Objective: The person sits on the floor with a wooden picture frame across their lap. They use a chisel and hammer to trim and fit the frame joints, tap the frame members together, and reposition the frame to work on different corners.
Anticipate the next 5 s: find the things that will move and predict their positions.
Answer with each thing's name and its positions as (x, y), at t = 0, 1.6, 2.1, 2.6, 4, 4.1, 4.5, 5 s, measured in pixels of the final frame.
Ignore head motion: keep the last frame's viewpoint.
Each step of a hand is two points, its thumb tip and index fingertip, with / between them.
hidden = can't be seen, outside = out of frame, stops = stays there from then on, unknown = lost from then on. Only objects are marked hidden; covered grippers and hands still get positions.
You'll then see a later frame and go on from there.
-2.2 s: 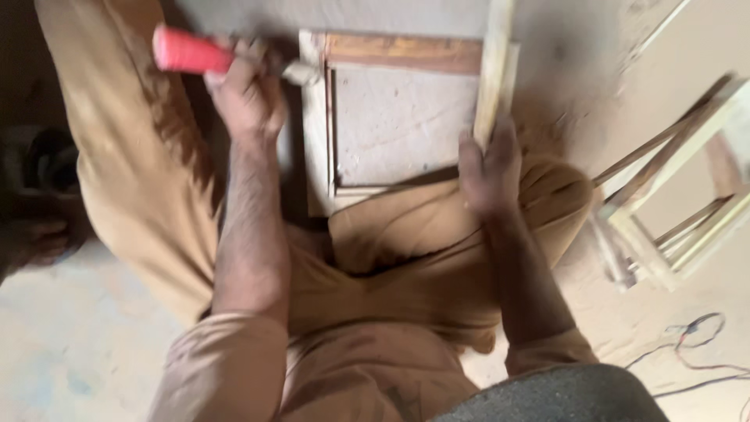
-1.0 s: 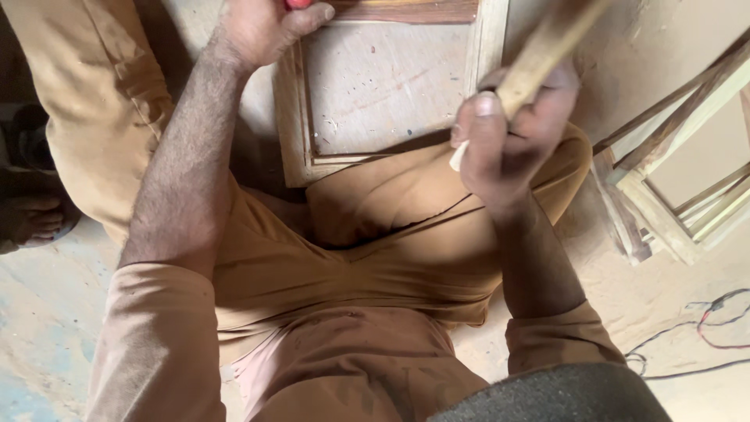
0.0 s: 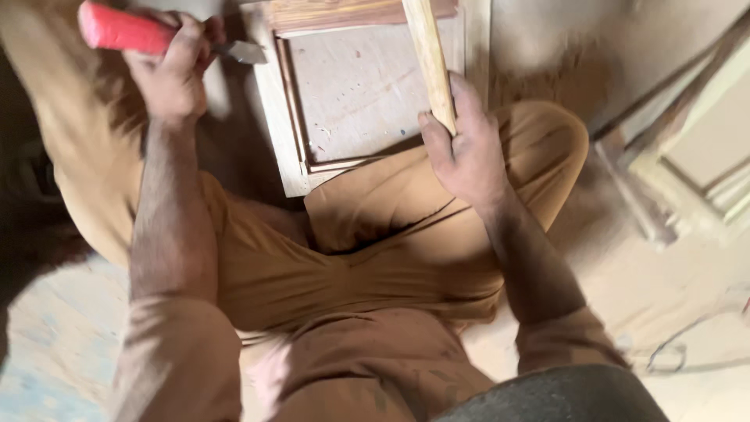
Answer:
red-handled chisel: (158, 38) hidden hidden (287, 30) (387, 68) (372, 47) stops
wooden-handled hammer: (428, 49) (472, 63) (477, 68) (419, 74) outside stops
wooden frame with one dark rail: (373, 94) (373, 94) (373, 94) (373, 94) (373, 94) (373, 94) (375, 75) (380, 82)
right hand: (427, 111)/(443, 64) (441, 113)/(466, 70) (443, 116)/(469, 73) (419, 130)/(432, 83) (390, 91)/(374, 46) (385, 69)/(368, 42) (398, 71)/(382, 37) (393, 63)/(379, 36)

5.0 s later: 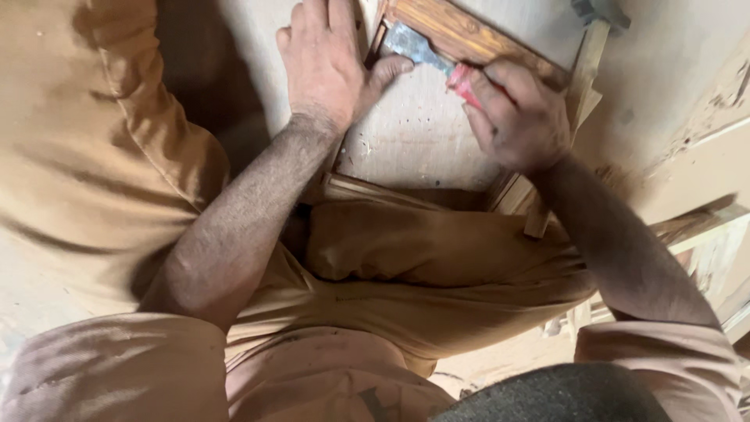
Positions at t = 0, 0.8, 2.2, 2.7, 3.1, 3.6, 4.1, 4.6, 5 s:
red-handled chisel: (457, 77) (453, 57) (402, 93) (409, 86) (408, 88) (414, 92) (402, 140) (411, 109) (390, 87)
left hand: (408, 67)/outside (398, 54)/(346, 3) (356, 38)/outside (357, 39)/outside (355, 41)/outside (353, 34)/outside (340, 27)/(351, 19) (326, 7)/outside (334, 22)/outside
right hand: (467, 110)/(475, 81) (467, 80)/(472, 61) (400, 63)/(404, 59) (398, 64)/(406, 57) (397, 63)/(408, 52) (403, 59)/(412, 47) (390, 132)/(392, 125) (389, 91)/(390, 93) (373, 53)/(383, 45)

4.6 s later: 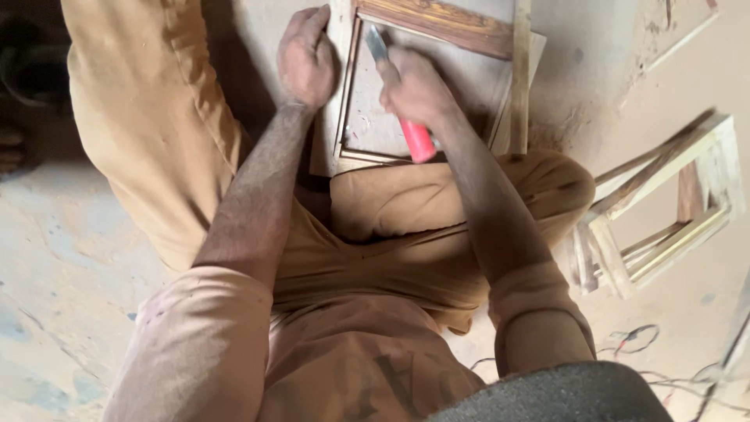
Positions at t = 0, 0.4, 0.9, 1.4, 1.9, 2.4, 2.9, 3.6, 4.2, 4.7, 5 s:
red-handled chisel: (397, 91) (378, 87) (390, 110) (384, 188) (543, 127) (722, 247) (597, 289) (582, 302) (591, 282) (586, 282) (574, 275)
wooden-handled hammer: (520, 59) (520, 59) (520, 59) (520, 59) (525, 49) outside (633, 255) (613, 271) (620, 236) (610, 236) (603, 223)
wooden frame with one dark rail: (427, 96) (428, 96) (428, 98) (424, 100) (422, 96) (575, 56) (495, 25) outside (367, 66) (355, 65) (335, 71)
left hand: (318, 31)/(326, 6) (326, 41)/(327, 20) (328, 40)/(329, 15) (331, 38)/(332, 16) (346, 80)/(329, 48) outside outside (388, 111)/(425, 67) (394, 151)/(400, 141) (385, 152)/(389, 142) (364, 151)/(370, 144)
right hand: (377, 81)/(378, 84) (360, 63)/(366, 56) (367, 80)/(371, 86) (359, 153)/(360, 154) (508, 91)/(537, 64) (721, 209)/(728, 207) (614, 262)/(606, 262) (602, 275)/(594, 275) (603, 257)/(604, 250) (591, 261)/(593, 252) (578, 254)/(575, 249)

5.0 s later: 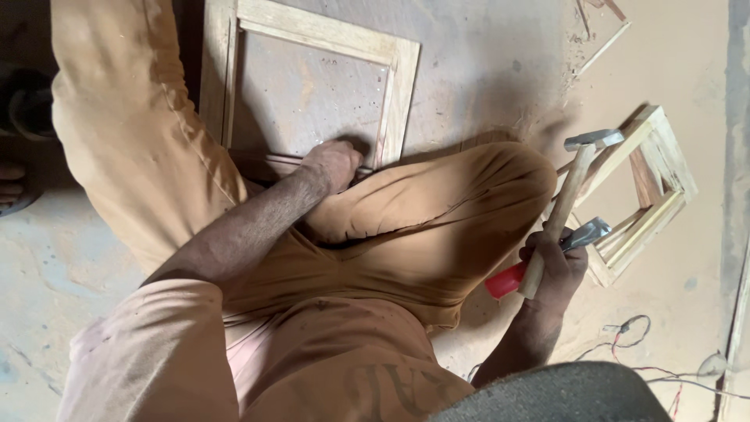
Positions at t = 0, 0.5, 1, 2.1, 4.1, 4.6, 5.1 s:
red-handled chisel: (546, 259) (544, 257) (448, 238) (358, 326) hidden hidden hidden
wooden-handled hammer: (562, 207) (560, 208) (414, 196) (443, 83) (517, 133) (514, 131) (525, 88)
left hand: (344, 172)/(350, 166) (317, 146)/(294, 115) (415, 228)/(442, 181) (328, 331)/(350, 277) unknown
right hand: (546, 239)/(543, 236) (543, 241)/(540, 232) (419, 237)/(411, 206) (436, 153)/(428, 127) (520, 110)/(520, 112) (515, 106)/(514, 110) (511, 106)/(521, 79)

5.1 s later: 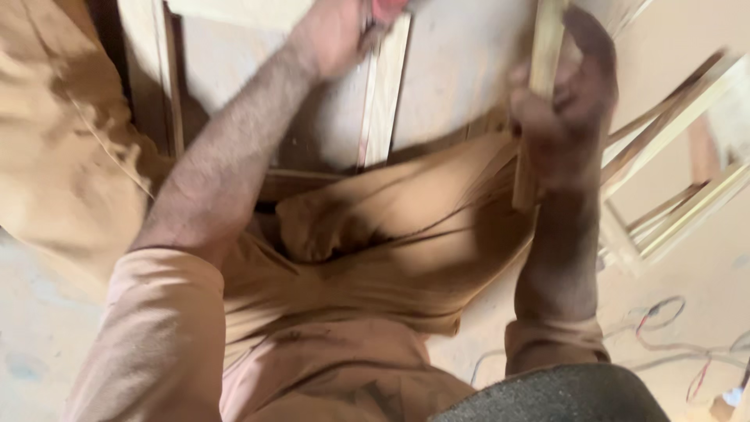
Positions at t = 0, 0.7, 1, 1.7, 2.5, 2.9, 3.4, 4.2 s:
red-handled chisel: hidden (392, 1) (392, 8) outside (372, 7) outside outside outside
wooden-handled hammer: (544, 64) (510, 24) outside (549, 85) (533, 81) (626, 78) outside (729, 4)
right hand: (526, 85)/(541, 47) (536, 108)/(559, 60) (733, 69)/outside (528, 138)/(526, 122) (513, 121)/(513, 83) (570, 122)/(566, 79) (547, 30)/outside outside

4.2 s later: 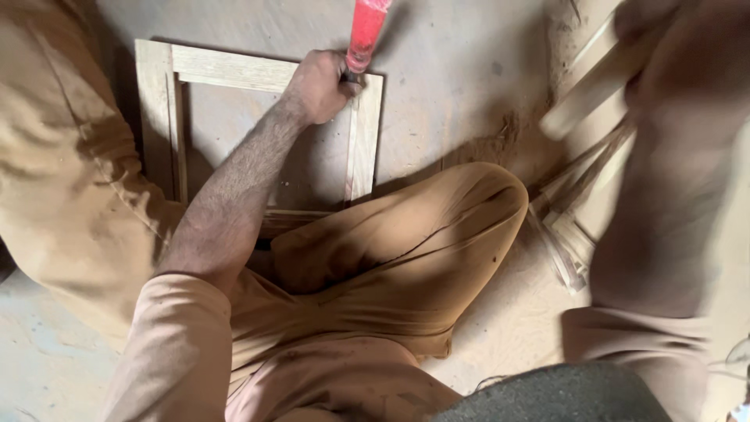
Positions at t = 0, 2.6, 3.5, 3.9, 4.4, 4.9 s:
red-handled chisel: (357, 59) (379, 57) (376, 52) stops
wooden-handled hammer: (621, 59) (500, 94) (480, 95) (611, 100) (598, 86) hidden
left hand: (355, 90)/(355, 87) (411, 59)/(397, 50) (399, 60)/(391, 56) (396, 59)/(383, 61) (393, 59)/(378, 61) (395, 60)/(382, 56)
right hand: (662, 13)/outside (502, 103)/(498, 94) (501, 126)/(512, 119) (524, 101)/(538, 72) (561, 99)/(557, 79) (582, 46)/(605, 5)

